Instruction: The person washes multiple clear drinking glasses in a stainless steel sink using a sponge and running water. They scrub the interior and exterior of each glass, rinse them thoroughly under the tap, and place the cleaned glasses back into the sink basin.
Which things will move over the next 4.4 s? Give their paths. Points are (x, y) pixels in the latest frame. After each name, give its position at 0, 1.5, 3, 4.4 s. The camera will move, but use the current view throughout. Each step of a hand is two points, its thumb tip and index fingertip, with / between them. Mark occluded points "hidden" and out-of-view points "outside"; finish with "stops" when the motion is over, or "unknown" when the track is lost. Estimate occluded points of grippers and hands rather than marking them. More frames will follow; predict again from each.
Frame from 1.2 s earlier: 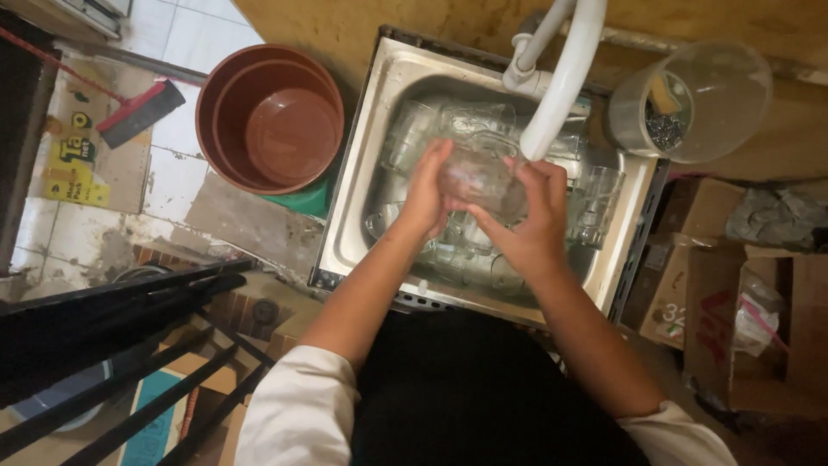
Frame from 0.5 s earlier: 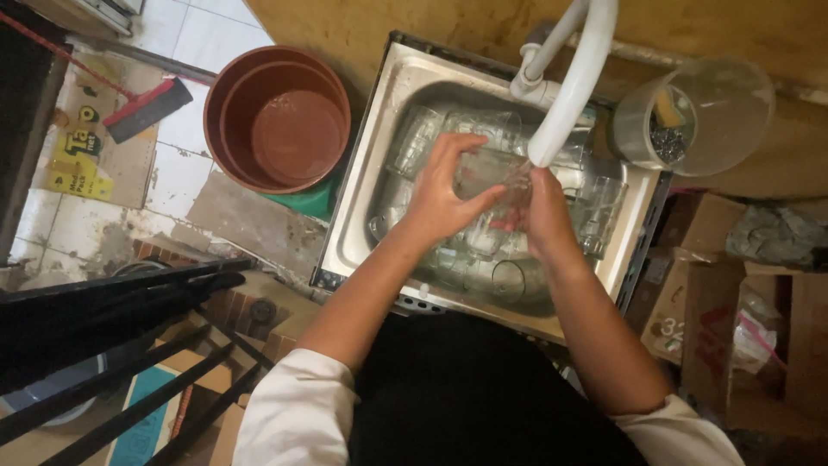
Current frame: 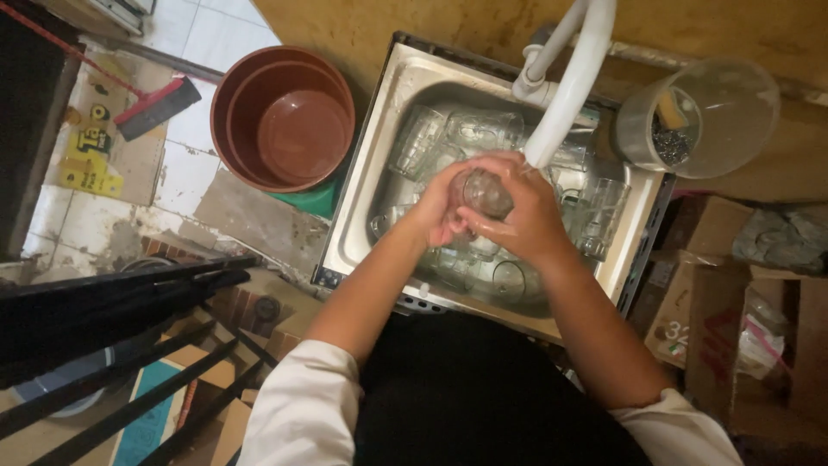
clear drinking glass: (483, 193) (490, 209) (557, 212) (502, 179)
left hand: (474, 157)/(493, 179) (483, 173)/(499, 181) (522, 174)/(533, 199) (502, 159)/(496, 150)
right hand: (459, 215)/(473, 167) (458, 233)/(458, 202) (543, 212)/(586, 185) (533, 202)/(551, 180)

